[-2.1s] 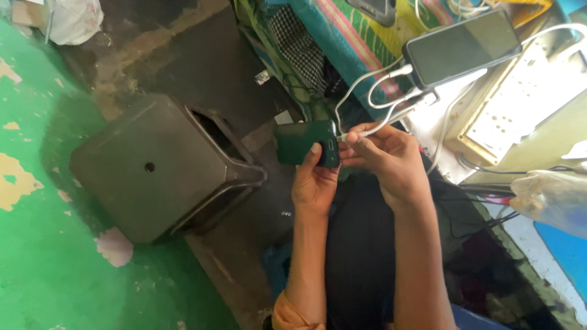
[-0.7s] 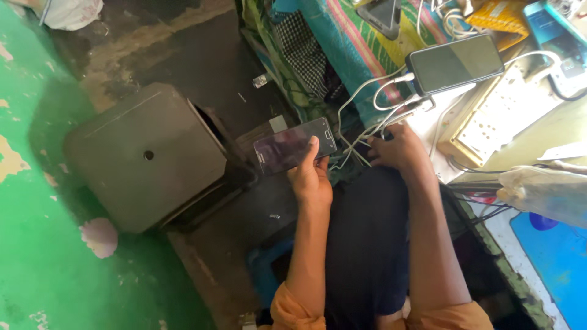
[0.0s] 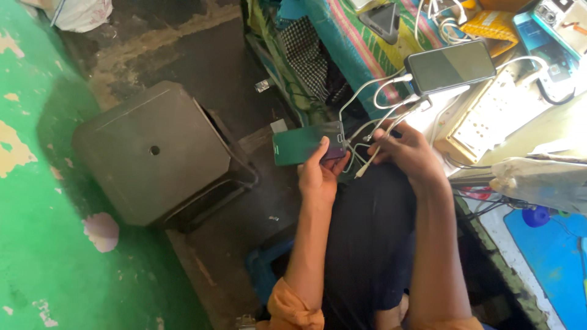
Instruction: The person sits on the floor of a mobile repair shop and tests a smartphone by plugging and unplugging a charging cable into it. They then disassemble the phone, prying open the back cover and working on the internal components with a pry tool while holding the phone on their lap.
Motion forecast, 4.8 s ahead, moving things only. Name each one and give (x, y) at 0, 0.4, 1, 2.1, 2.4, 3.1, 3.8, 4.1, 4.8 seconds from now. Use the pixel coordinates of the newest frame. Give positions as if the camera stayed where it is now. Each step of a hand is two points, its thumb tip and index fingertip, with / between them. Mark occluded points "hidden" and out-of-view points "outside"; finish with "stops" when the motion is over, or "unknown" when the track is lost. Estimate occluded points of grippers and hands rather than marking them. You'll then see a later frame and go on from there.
black Samsung smartphone: (308, 144) (312, 142) (311, 142) (246, 118) (293, 125) (277, 124) (278, 123) stops
white charging cable: (390, 131) (389, 124) (394, 125) (383, 124) (387, 121) stops
left hand: (325, 140)/(323, 138) (323, 140)/(326, 133) (317, 144)/(319, 137) (258, 106)/(252, 97) (296, 120)/(298, 113) (296, 126)/(290, 116) (295, 120)/(289, 112) (297, 122)/(295, 113) (299, 120)/(296, 112)
right hand: (376, 134)/(376, 125) (352, 157)/(359, 141) (366, 136)/(370, 129) (321, 134)/(320, 131) (327, 130)/(325, 119) (323, 131)/(321, 120) (343, 116)/(336, 110) (334, 116)/(331, 115) (333, 117)/(330, 114)

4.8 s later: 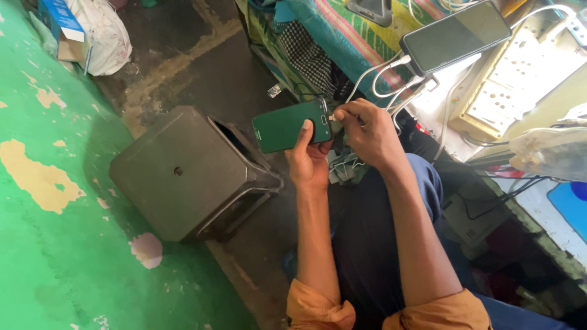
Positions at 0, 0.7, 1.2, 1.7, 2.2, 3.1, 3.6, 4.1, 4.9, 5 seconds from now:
black Samsung smartphone: (292, 126) (298, 130) (323, 146) (329, 142) (335, 135) (323, 138) (247, 149) (202, 180) (217, 173) (218, 173)
white charging cable: (397, 110) (398, 109) (407, 105) (408, 105) (410, 105) (411, 106) (417, 102) (392, 112) stops
left hand: (307, 123)/(304, 115) (326, 124)/(316, 119) (346, 138)/(333, 132) (350, 137)/(339, 129) (357, 136)/(362, 132) (339, 134)/(334, 126) (261, 143)/(257, 141) (211, 162)/(202, 160) (232, 160)/(224, 166) (232, 158)/(226, 164)
right hand: (340, 114)/(337, 112) (341, 111)/(344, 112) (405, 235)/(403, 225) (419, 243)/(418, 234) (424, 247)/(429, 238) (377, 139)/(368, 125) (404, 139)/(402, 119) outside (586, 255)/(584, 243) (579, 257)/(578, 247)

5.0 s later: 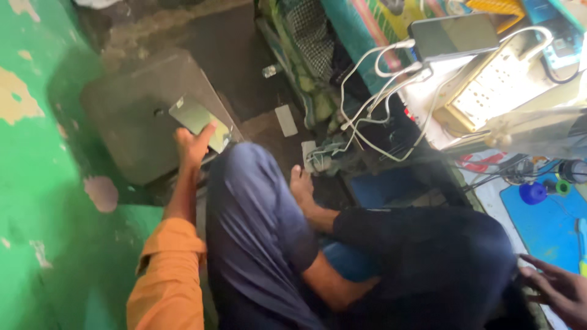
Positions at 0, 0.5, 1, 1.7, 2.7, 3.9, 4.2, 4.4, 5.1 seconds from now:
black Samsung smartphone: (200, 124) (200, 120) (201, 121) (200, 123) (203, 121) (303, 116) (305, 119) (303, 119) (301, 116)
white charging cable: hidden (384, 100) (391, 110) (380, 107) (391, 106) (374, 101) (377, 100) stops
left hand: (219, 111)/(210, 117) (220, 108)/(213, 112) (219, 112)/(211, 115) (217, 116)/(209, 115) (220, 113)/(214, 115) (312, 123)/(309, 115) (311, 123)/(310, 118) (308, 123)/(310, 118) (316, 117)/(315, 113)
right hand: (507, 265)/(508, 257) (363, 117)/(371, 108) (383, 116)/(359, 130) (372, 129)/(357, 135) (385, 167)/(378, 157) (348, 130)/(352, 122) (353, 128)/(360, 121) stops

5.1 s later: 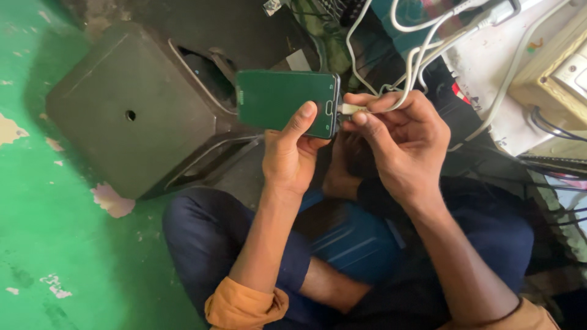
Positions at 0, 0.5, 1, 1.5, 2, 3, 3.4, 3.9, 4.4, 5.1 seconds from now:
black Samsung smartphone: (288, 104) (284, 104) (280, 103) (282, 97) (278, 92) (276, 95) (269, 96) (268, 93) (265, 94) (271, 95)
white charging cable: (412, 60) (409, 60) (407, 61) (425, 56) (425, 57) (434, 61) (433, 58) (390, 68) (380, 71) (430, 61)
left hand: (308, 105)/(310, 94) (300, 110)/(305, 98) (311, 107)/(312, 95) (322, 107)/(309, 87) (322, 107)/(308, 89) (314, 105)/(287, 67) (307, 103)/(281, 67) (307, 100)/(278, 69) (305, 99)/(281, 74) (310, 101)/(280, 71)
right hand: (364, 115)/(375, 109) (363, 112)/(373, 107) (364, 108)/(377, 107) (370, 108)/(374, 98) (367, 110)/(365, 99) (373, 112)/(370, 104) (382, 105)/(370, 100) (351, 157)/(358, 139) (363, 140)/(377, 133) (361, 121)/(375, 86)

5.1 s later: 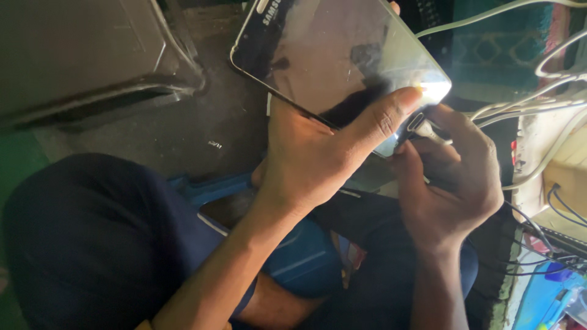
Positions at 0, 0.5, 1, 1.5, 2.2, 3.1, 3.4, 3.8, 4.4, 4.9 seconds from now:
black Samsung smartphone: (339, 64) (342, 65) (197, 23) (283, 44) (355, 115) (409, 237) outside outside outside outside
white charging cable: (491, 107) (487, 107) (480, 100) (476, 102) (478, 112) (514, 94) (514, 94) hidden hidden hidden
left hand: (409, 102)/(376, 36) (408, 98)/(375, 31) (203, 1)/outside (330, 65)/(338, 41) (326, 63)/(387, 99) (465, 293)/(489, 180) outside outside outside outside
right hand: (404, 141)/(447, 111) (417, 131)/(437, 121) (431, 132)/(439, 128) (409, 139)/(416, 130) (449, 137)/(438, 128) (391, 264)/(383, 242) outside/(378, 321) outside outside outside

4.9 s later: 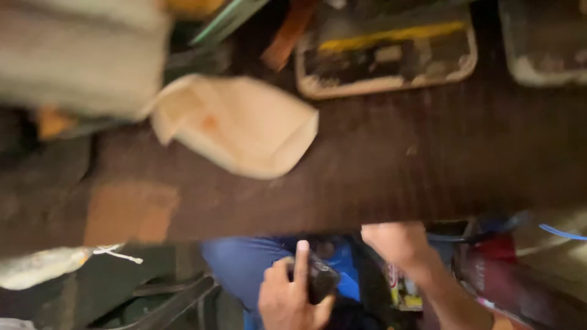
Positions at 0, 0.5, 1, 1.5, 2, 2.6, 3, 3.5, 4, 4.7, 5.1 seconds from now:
black Samsung smartphone: (316, 275) (264, 322) (274, 312) (259, 312) (249, 328) (253, 315) (238, 325) outside outside outside outside
clear spray bottle: (261, 112) (261, 112) (261, 112) (275, 104) (327, 294) outside outside outside outside (303, 225) (266, 152)
left hand: (332, 294)/(301, 249) (278, 319)/(238, 299) (287, 310)/(247, 290) (275, 305)/(232, 287) (273, 317)/(232, 301) (278, 310)/(242, 286) (261, 317)/(228, 297) outside/(227, 306) outside/(232, 309) (233, 328)/(205, 310) (218, 319)/(193, 308)
right hand: (367, 218)/(363, 212) (319, 119)/(330, 110) (272, 69)/(281, 64) (272, 80)/(274, 53) (346, 300)/(334, 224) outside/(295, 297) outside outside outside/(285, 323) (302, 209)/(325, 184) (262, 119)/(274, 117)

